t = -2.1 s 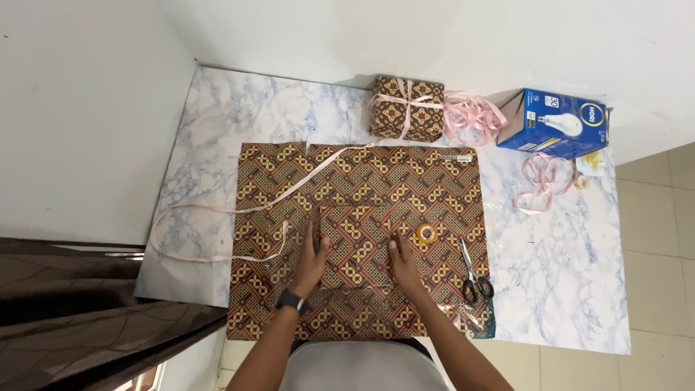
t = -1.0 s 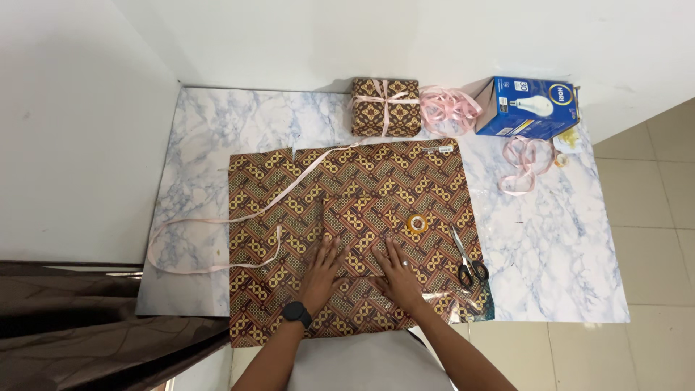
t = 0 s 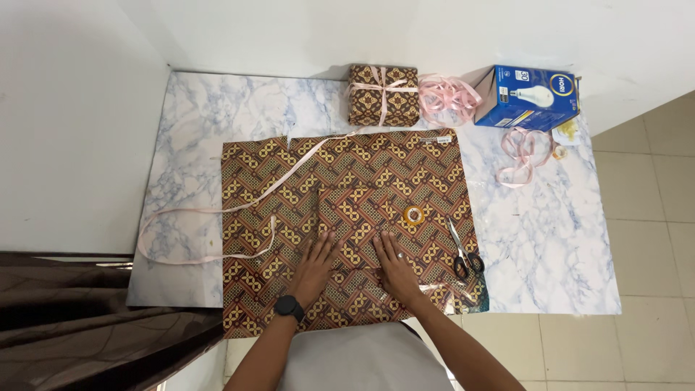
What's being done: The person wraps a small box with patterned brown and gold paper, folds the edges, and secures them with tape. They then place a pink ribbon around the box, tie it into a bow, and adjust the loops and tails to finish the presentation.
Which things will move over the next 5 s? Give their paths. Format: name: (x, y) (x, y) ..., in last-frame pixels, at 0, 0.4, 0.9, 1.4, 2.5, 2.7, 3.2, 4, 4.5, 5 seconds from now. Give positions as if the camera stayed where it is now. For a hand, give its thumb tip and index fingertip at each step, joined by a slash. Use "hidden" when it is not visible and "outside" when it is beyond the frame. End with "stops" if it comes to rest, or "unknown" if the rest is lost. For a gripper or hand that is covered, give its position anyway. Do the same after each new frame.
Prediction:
box wrapped in brown and gold patterned paper, without ribbon: (352, 229) (354, 227) (354, 225) (353, 216) (351, 214) stops
left hand: (337, 271)/(342, 238) (328, 265)/(342, 236) (345, 269)/(342, 232) (345, 257)/(344, 228) (334, 256)/(342, 231) (334, 253)/(342, 230) (334, 254)/(341, 230) (337, 256)/(341, 230) (351, 256)/(345, 227) (353, 253)/(347, 227)
right hand: (375, 269)/(377, 237) (362, 271)/(359, 244) (359, 268)/(355, 243) (357, 264)/(350, 236) (363, 256)/(350, 236) (364, 255)/(351, 235) (365, 257)/(352, 237) (366, 257)/(356, 234) stops

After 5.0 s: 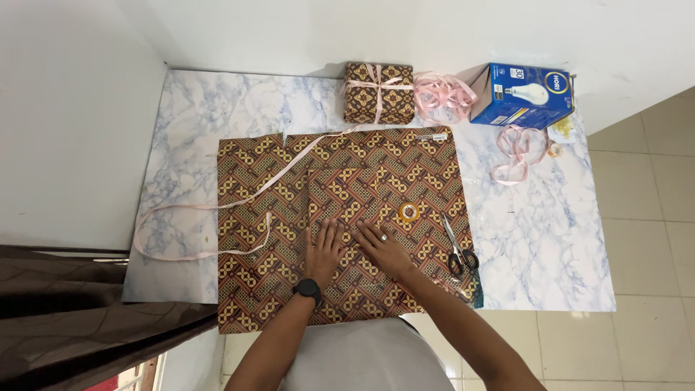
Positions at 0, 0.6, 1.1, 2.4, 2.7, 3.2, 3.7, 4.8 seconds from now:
box wrapped in brown and gold patterned paper, without ribbon: (342, 207) (343, 208) (342, 207) (345, 207) (345, 205) (339, 211) (341, 219) (338, 226)
left hand: (346, 250)/(340, 225) (341, 251)/(340, 225) (332, 250)/(340, 227) (310, 251)/(326, 231) (308, 242)/(296, 221) (302, 235)/(298, 222) (288, 245)/(284, 239) (281, 222)/(294, 224)
right hand: (360, 254)/(353, 230) (360, 253)/(352, 231) (372, 252)/(351, 234) (366, 255)/(363, 241) (393, 227)/(393, 223) (367, 245)/(366, 249) (393, 200)/(394, 196) (401, 218)/(383, 222)

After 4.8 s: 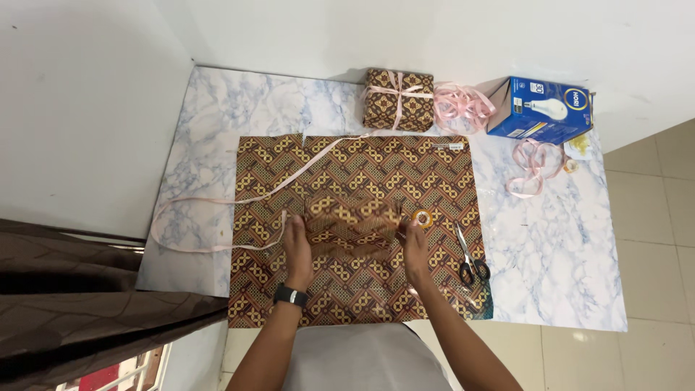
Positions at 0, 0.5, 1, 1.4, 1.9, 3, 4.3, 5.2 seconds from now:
box wrapped in brown and gold patterned paper, without ribbon: (352, 225) (351, 224) (352, 225) (351, 226) (354, 228) (356, 241) (352, 212) (350, 226)
left hand: (297, 218)/(308, 220) (300, 209)/(304, 210) (303, 229)/(307, 225) (312, 233)/(308, 229) (306, 229)/(306, 227) (309, 236)/(312, 236) (300, 215)/(297, 206) (316, 246)/(309, 235)
right hand: (415, 221)/(396, 224) (407, 219)/(400, 211) (402, 230)/(396, 225) (388, 239)/(394, 225) (398, 232)/(398, 225) (401, 226)/(394, 227) (404, 216)/(405, 197) (393, 241)/(394, 237)

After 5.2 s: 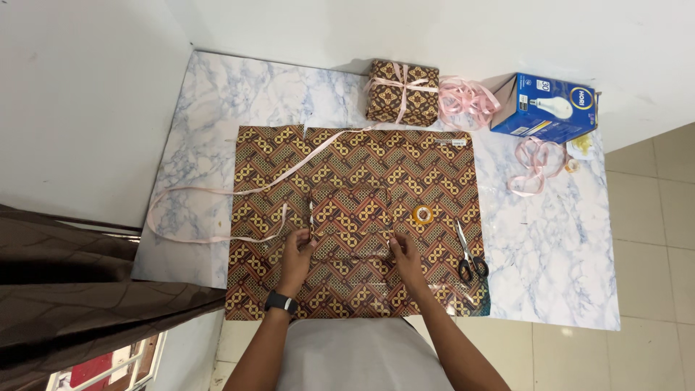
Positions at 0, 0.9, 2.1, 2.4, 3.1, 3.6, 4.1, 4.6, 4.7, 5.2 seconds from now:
left hand: (315, 242)/(308, 231) (312, 233)/(308, 223) (312, 234)/(306, 224) (313, 234)/(307, 225) (314, 229)/(308, 216) (310, 222)/(304, 214) (314, 215)/(310, 192) (313, 221)/(309, 199) stops
right hand: (393, 240)/(394, 235) (392, 240)/(394, 232) (393, 241)/(392, 237) (393, 241)/(393, 238) (392, 236)/(395, 226) (398, 229)/(397, 223) (387, 216)/(392, 199) stops

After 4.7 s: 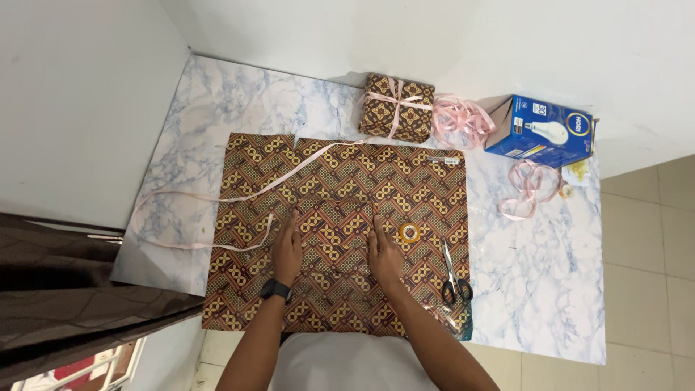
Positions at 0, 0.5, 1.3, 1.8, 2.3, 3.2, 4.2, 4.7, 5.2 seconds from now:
box wrapped in brown and gold patterned paper, without ribbon: (335, 236) (334, 236) (333, 233) (332, 237) (336, 236) (337, 204) (335, 213) stops
left hand: (297, 231)/(294, 210) (296, 230)/(293, 211) (296, 228)/(294, 209) (297, 229)/(293, 209) (287, 219)/(284, 210) (282, 191)/(292, 191) (299, 208)/(290, 192) stops
right hand: (371, 234)/(377, 216) (373, 234)/(378, 215) (371, 231)/(377, 214) (371, 232)/(379, 215) (382, 220)/(384, 215) (398, 196)/(388, 205) (376, 206)/(379, 200) stops

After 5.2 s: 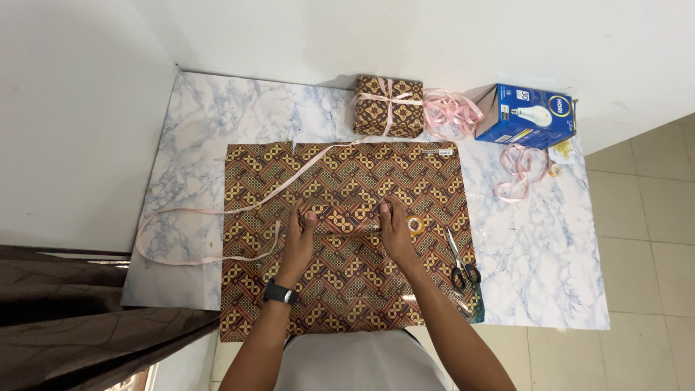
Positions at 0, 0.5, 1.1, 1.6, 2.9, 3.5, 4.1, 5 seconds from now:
box wrapped in brown and gold patterned paper, without ribbon: (346, 215) (346, 215) (342, 219) (340, 236) (343, 242) (355, 238) (345, 244) (342, 246)
left hand: (312, 216)/(299, 200) (312, 215)/(299, 200) (302, 229)/(298, 216) (310, 250)/(301, 238) (314, 258)/(298, 246) (327, 245)/(319, 224) (314, 258)/(298, 246) (316, 238)/(301, 229)
right hand: (384, 205)/(385, 198) (383, 206)/(384, 199) (388, 220)/(383, 218) (373, 241)/(382, 235) (390, 246)/(390, 240) (382, 266)/(391, 252) (394, 243)/(399, 234) (365, 233)/(385, 227)

